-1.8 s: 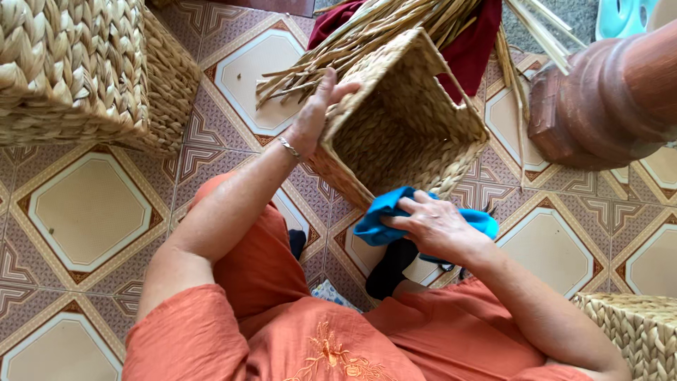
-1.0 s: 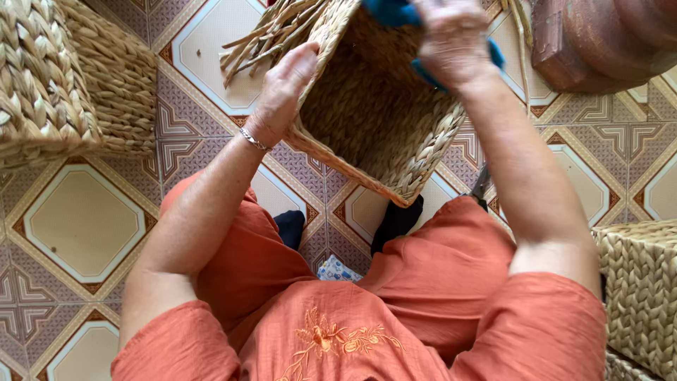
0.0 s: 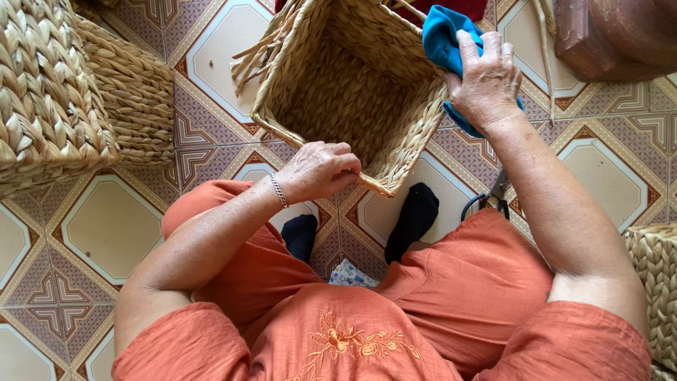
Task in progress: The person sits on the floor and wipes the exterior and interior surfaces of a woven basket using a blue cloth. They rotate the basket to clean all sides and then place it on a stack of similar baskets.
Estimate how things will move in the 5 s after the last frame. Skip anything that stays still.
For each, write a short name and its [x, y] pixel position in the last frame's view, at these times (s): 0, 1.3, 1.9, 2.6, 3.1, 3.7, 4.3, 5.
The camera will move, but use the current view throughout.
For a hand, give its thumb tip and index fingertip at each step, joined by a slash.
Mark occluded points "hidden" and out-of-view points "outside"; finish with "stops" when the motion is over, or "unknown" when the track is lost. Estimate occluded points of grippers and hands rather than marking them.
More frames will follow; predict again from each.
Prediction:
small woven basket: [354, 85] [349, 79] [355, 90] [384, 84] [391, 104] [398, 110] [408, 114] [399, 111]
blue cloth: [453, 51] [448, 48] [470, 49] [504, 78] [461, 66] [453, 73] [511, 37] [467, 5]
left hand: [354, 179]/[352, 173] [348, 175]/[350, 170] [289, 98]/[288, 62] [330, 95]/[328, 41] [349, 115]/[370, 56] [377, 116]/[383, 62] [348, 46]/[356, 24] [325, 35]/[334, 9]
right hand: [448, 77]/[464, 34] [448, 74]/[459, 30] [488, 64]/[467, 44] [507, 82]/[508, 55] [431, 88]/[427, 71] [397, 94]/[389, 71] [517, 55]/[530, 19] [483, 26]/outside

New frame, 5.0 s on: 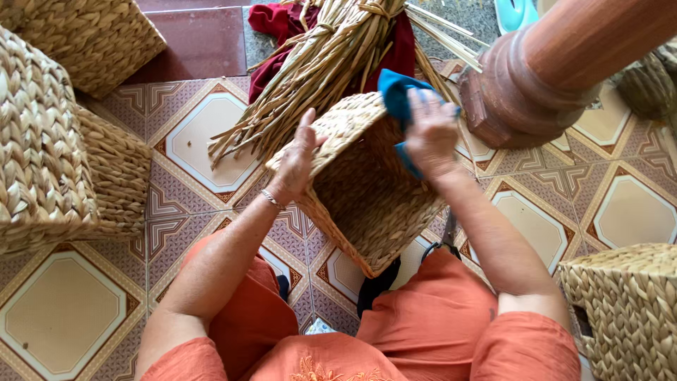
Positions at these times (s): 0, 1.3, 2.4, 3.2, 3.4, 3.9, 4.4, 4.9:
small woven basket: [365, 180] [341, 142] [351, 137] [338, 146] [337, 132] [321, 161] [314, 155] [297, 172]
blue cloth: [405, 106] [370, 213] [401, 104] [374, 100] [334, 198] [377, 112] [391, 116] [364, 233]
left hand: [304, 127]/[307, 108] [276, 121]/[275, 112] [320, 138]/[327, 132] [289, 118]/[289, 127] [288, 118]/[285, 127] [272, 133]/[276, 142] [269, 151]/[268, 167] [219, 132]/[230, 147]
right hand: [418, 119]/[414, 85] [386, 229]/[368, 227] [400, 133]/[413, 98] [387, 125]/[371, 100] [354, 224]/[329, 213] [384, 139]/[373, 119] [399, 151]/[379, 136] [382, 254]/[362, 242]

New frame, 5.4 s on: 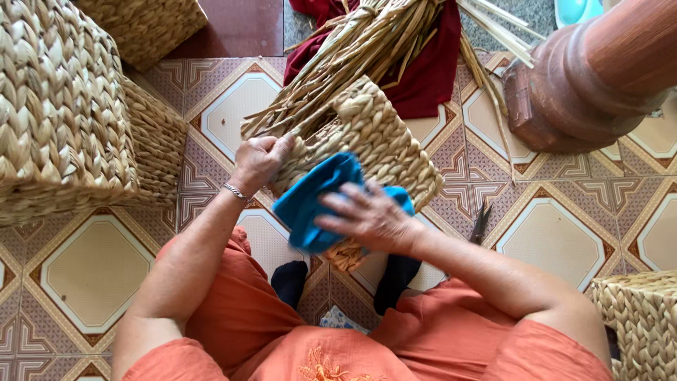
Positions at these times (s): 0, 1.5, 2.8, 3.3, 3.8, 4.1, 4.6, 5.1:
small woven basket: [354, 164] [359, 187] [376, 187] [371, 179] [368, 170] [378, 168] [376, 149] [382, 168]
blue cloth: [323, 201] [416, 130] [389, 128] [431, 133] [409, 167] [479, 174] [454, 174] [451, 163]
left hand: [292, 135]/[283, 151] [331, 130]/[328, 146] [328, 130]/[335, 148] [332, 135]/[331, 149] [316, 133]/[315, 146] [326, 127]/[322, 143] [361, 213]/[335, 206] [343, 182]/[321, 134]
right hand: [344, 224]/[321, 209] [423, 157]/[415, 134] [391, 143]/[383, 116] [435, 141]/[437, 117] [425, 195]/[408, 175] [477, 168]/[482, 153] [453, 185]/[451, 160] [453, 181]/[436, 162]

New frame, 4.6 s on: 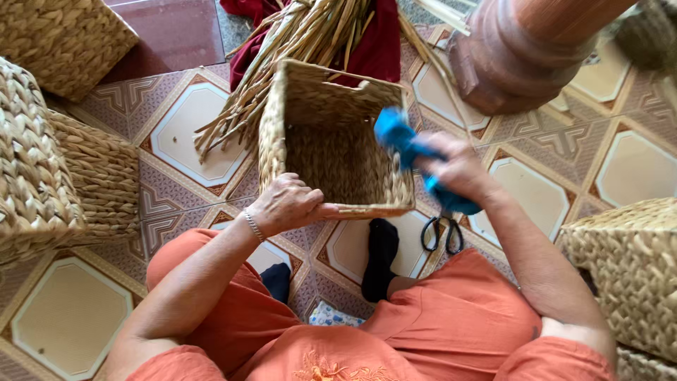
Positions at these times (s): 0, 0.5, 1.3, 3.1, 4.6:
small woven basket: [336, 143] [348, 161] [336, 144] [243, 2] hidden
blue cloth: [415, 153] [413, 144] [388, 113] [427, 180] outside
woven basket: [626, 275] [626, 275] [626, 275] [626, 275] outside
left hand: [334, 207]/[308, 205] [313, 181]/[283, 139] [304, 170]/[281, 144] [264, 3]/outside [392, 103]/[404, 94]
right hand: [416, 164]/[410, 141] [417, 161]/[398, 146] [396, 118]/[388, 104] [424, 180]/[422, 164] outside

